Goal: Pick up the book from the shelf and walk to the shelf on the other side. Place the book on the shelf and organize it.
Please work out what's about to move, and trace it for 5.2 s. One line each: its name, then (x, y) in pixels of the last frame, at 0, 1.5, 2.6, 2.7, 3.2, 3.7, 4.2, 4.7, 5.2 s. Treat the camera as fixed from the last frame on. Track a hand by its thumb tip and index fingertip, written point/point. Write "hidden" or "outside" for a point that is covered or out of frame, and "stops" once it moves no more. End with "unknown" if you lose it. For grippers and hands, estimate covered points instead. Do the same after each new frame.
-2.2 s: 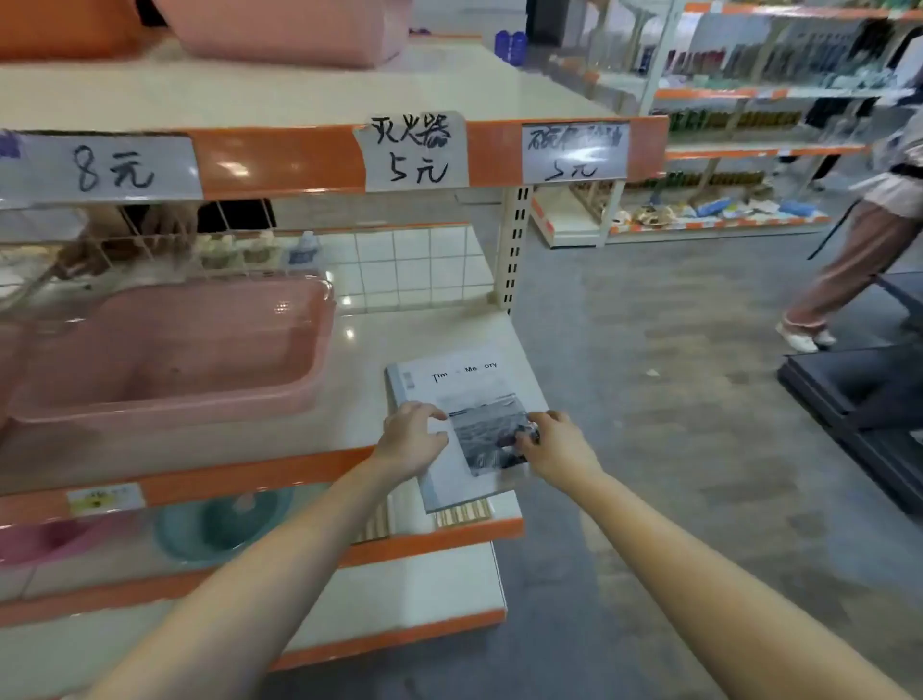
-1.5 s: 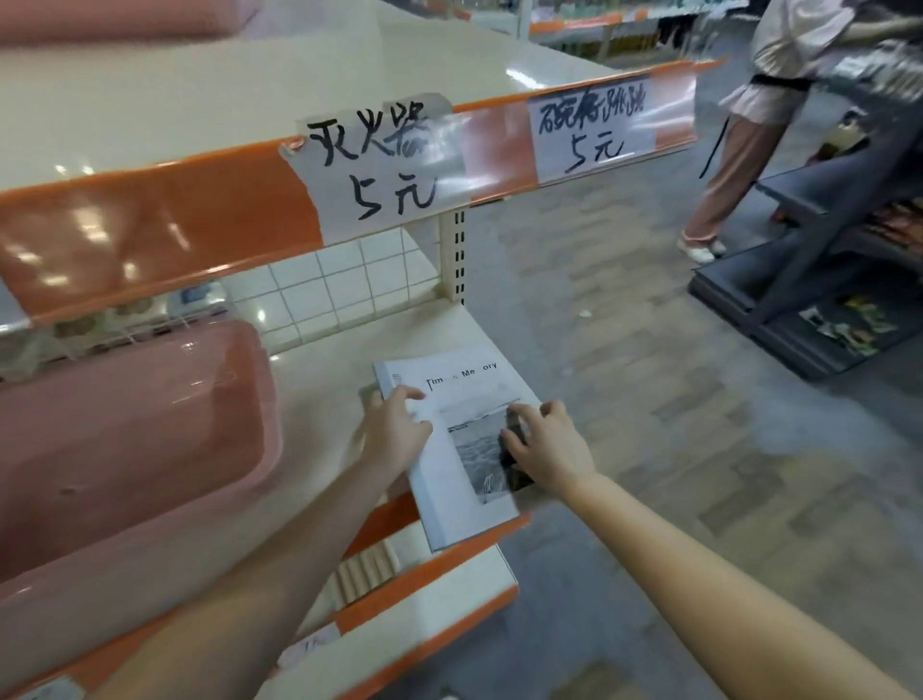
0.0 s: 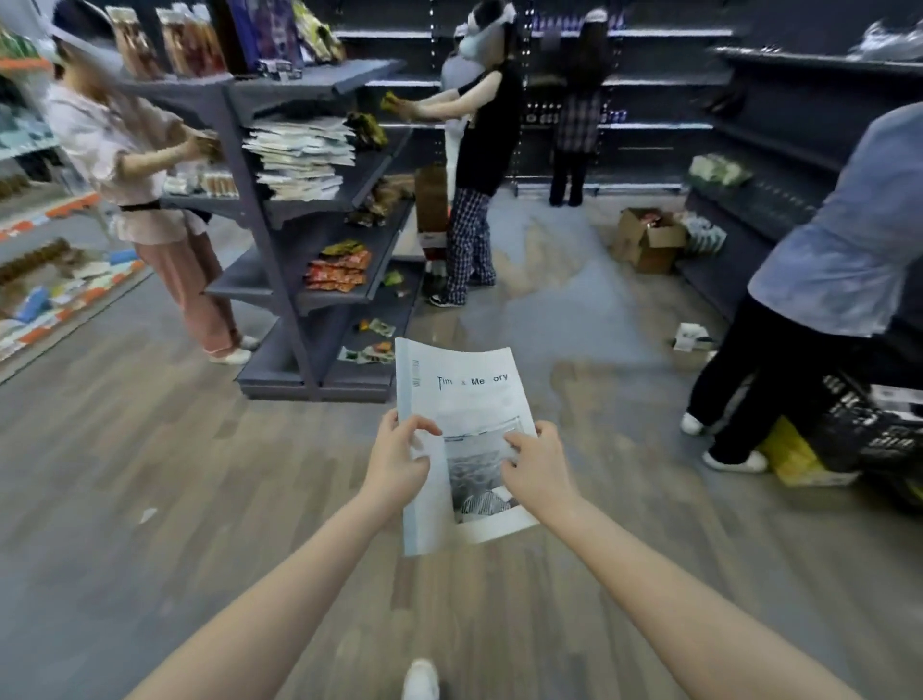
white book with large landscape photo: (464, 445) (483, 237) (463, 189) (465, 189) (485, 173) (475, 162) (421, 134) (386, 140) (374, 143)
left hand: (413, 461)/(438, 438) (452, 235)/(466, 225) (441, 187)/(452, 180) (443, 187)/(454, 181) (465, 176)/(474, 169) (456, 167)/(462, 160) (402, 145)/(405, 136) (365, 160)/(365, 152) (362, 170)/(358, 169)
right hand: (512, 464)/(502, 462) (513, 240)/(504, 234) (485, 192)/(482, 185) (486, 192)/(482, 186) (505, 178)/(495, 174) (490, 168)/(482, 164) (432, 145)/(424, 141) (390, 155)/(379, 154) (373, 159)/(361, 160)

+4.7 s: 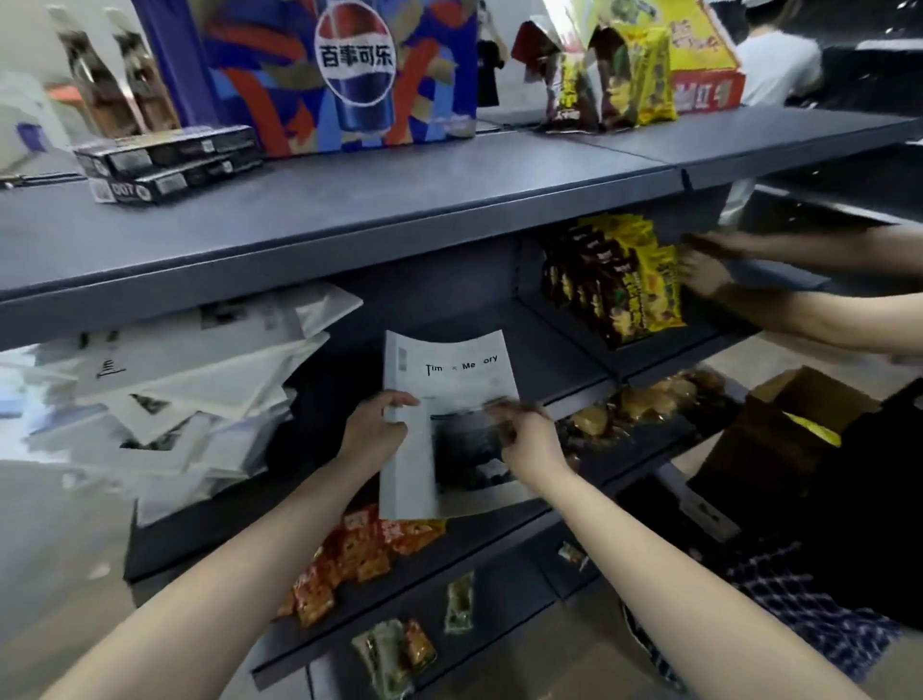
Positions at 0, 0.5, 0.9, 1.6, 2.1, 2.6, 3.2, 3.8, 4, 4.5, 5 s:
white book with large landscape photo: (451, 424) (467, 399) (477, 374) (500, 346) (497, 341) (500, 342) (508, 340) (516, 335) stops
left hand: (392, 426)/(417, 403) (439, 414)/(447, 400) (514, 407)/(484, 385) (530, 380)/(511, 349) (527, 372)/(510, 344) (527, 373)/(509, 345) (518, 387)/(497, 375) (417, 360)/(390, 347) (394, 344)/(368, 332) (257, 375)/(223, 336) (125, 420)/(108, 365)
right hand: (513, 432)/(490, 410) (520, 388)/(496, 371) (506, 387)/(494, 363) (525, 354)/(513, 335) (526, 352)/(512, 332) (526, 352)/(514, 341) (502, 353)/(489, 342) (379, 305)/(360, 288) (343, 281)/(339, 287) (254, 341)/(230, 315) (293, 366)/(226, 329)

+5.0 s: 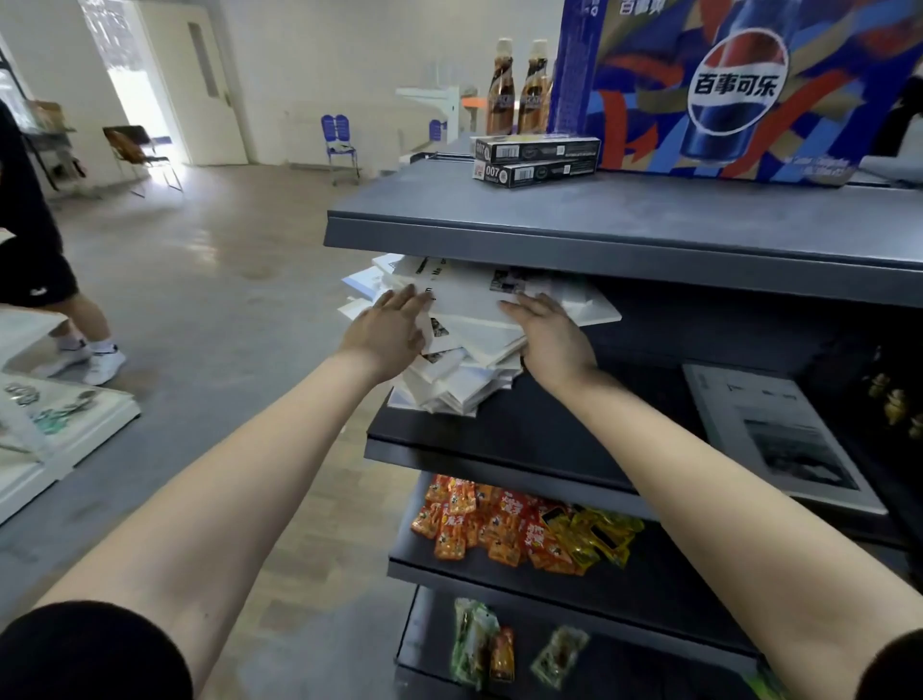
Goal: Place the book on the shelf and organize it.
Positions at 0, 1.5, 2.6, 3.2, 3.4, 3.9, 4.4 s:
white book with photo collage: (483, 293) (488, 334) (473, 346) (534, 349) (548, 348) (687, 371) (733, 463)
left hand: (419, 328)/(426, 288) (404, 379)/(443, 344) (389, 395)/(421, 351) (446, 420)/(469, 370) (476, 411)/(502, 378) (631, 443)/(665, 400) (748, 530)/(755, 480)
right hand: (537, 344)/(504, 294) (557, 403)/(506, 361) (521, 388)/(491, 354) (574, 437)/(539, 387) (568, 442)/(561, 387) (753, 463)/(740, 408) (843, 555)/(829, 531)

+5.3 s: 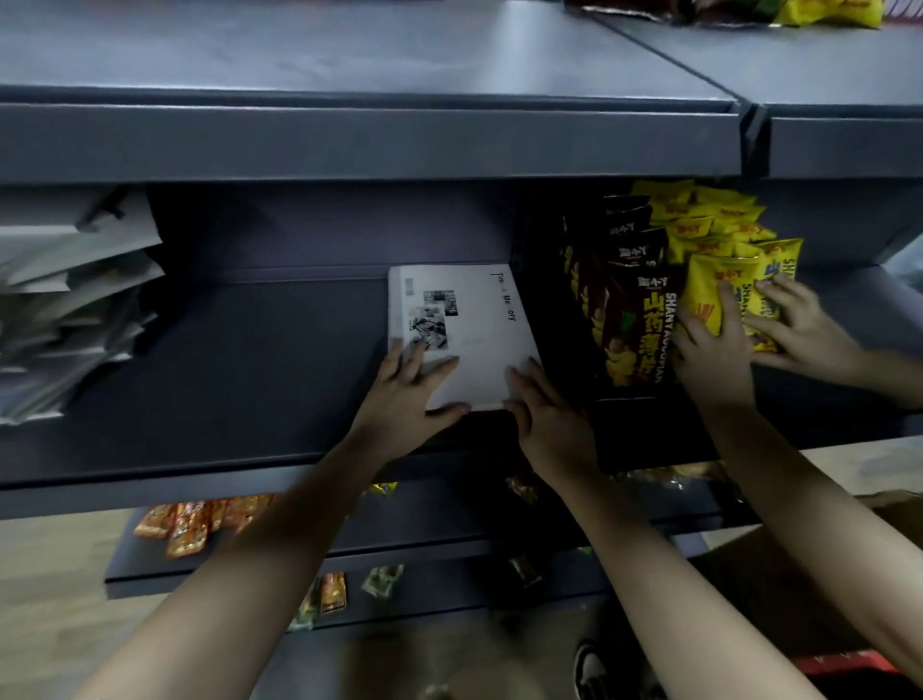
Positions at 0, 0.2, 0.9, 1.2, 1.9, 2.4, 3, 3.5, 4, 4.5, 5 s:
white book with photo collage: (461, 332) (461, 332) (460, 326) (488, 324) stops
white book with two small photos: (43, 231) (43, 231) (43, 231) (43, 231) (43, 231) (70, 270) (40, 252) (63, 216) (54, 245) (79, 244) (72, 252)
left hand: (470, 406)/(452, 354) (464, 407)/(442, 362) (411, 384)/(407, 353) (206, 310)/(225, 275) outside outside outside outside outside outside outside
right hand: (514, 397)/(511, 367) (515, 398)/(508, 366) (464, 371)/(449, 337) (270, 304)/(257, 261) outside outside outside outside outside (99, 355)/(60, 283) (12, 352)/outside

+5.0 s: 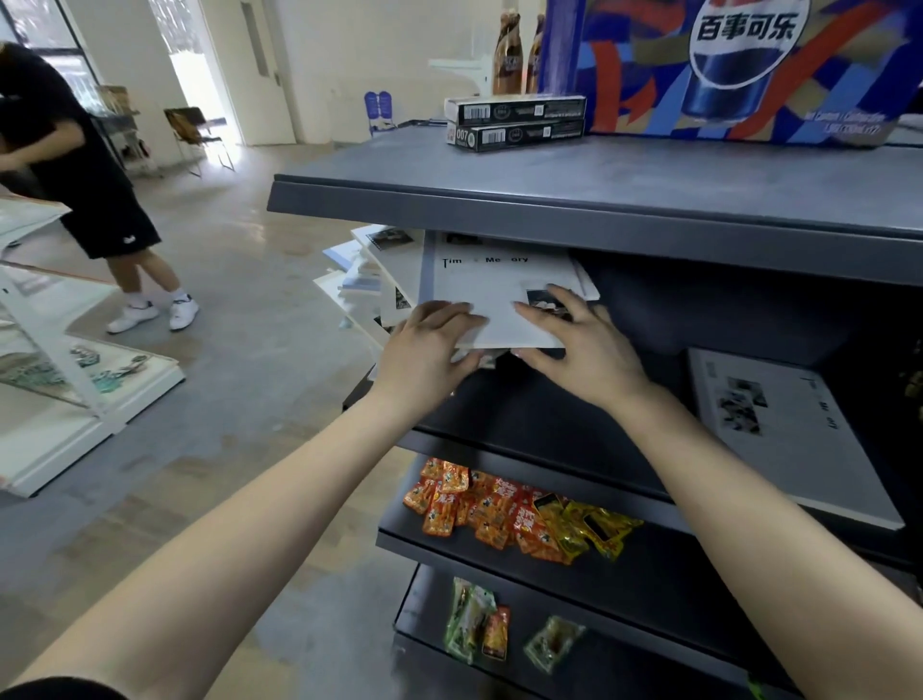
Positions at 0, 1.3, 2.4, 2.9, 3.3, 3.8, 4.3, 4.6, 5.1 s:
white book with two small photos: (498, 292) (736, 402) (748, 421) (752, 417) (784, 427) stops
left hand: (478, 349)/(478, 319) (752, 475)/(743, 444) (773, 488)/(768, 445) (762, 473)/(757, 441) (659, 354)/(662, 333) (460, 346)/(466, 292) (439, 316)/(438, 305) (400, 337)/(414, 309) (442, 356)/(452, 330)
right hand: (521, 348)/(516, 297) (808, 470)/(791, 438) (816, 500)/(816, 454) (790, 462)/(801, 425) (669, 365)/(673, 330) (479, 338)/(476, 291) (493, 314)/(473, 302) (558, 316)/(551, 297) (510, 335)/(489, 312)

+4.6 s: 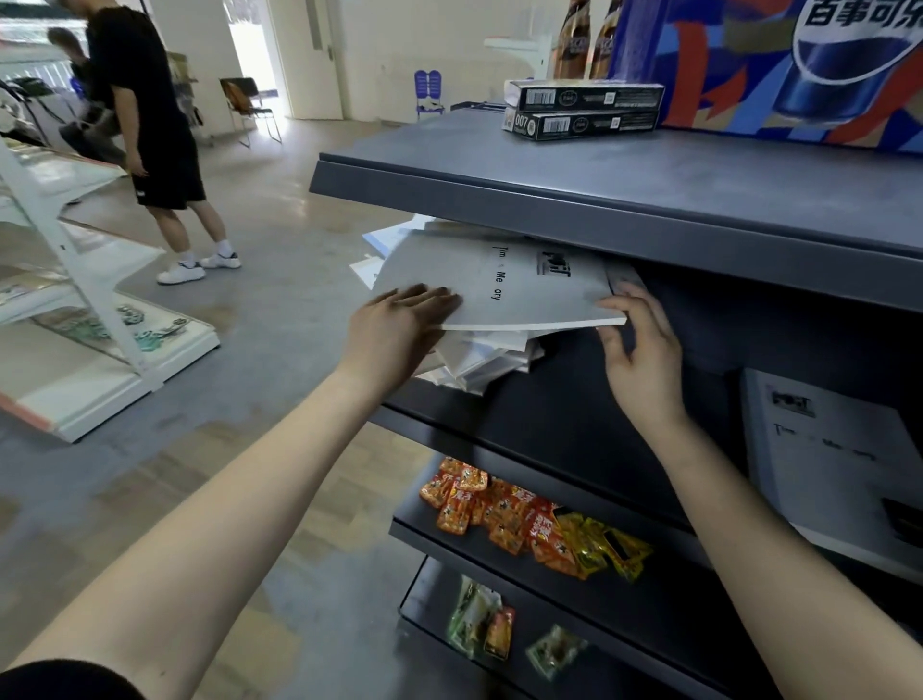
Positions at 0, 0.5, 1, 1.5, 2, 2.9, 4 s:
white book with two small photos: (498, 284) (507, 285) (506, 297) (524, 304) (534, 321) (750, 385) (878, 470)
left hand: (435, 334)/(452, 306) (478, 359)/(491, 332) (445, 356)/(447, 338) (540, 385)/(509, 375) (499, 410)/(488, 343) (706, 476)/(685, 428) (822, 525)/(811, 484)
right hand: (608, 327)/(602, 306) (553, 343)/(533, 317) (568, 344)/(562, 328) (590, 374)/(563, 328) (560, 420)/(549, 363) (755, 492)/(768, 455) (888, 558)/(874, 513)

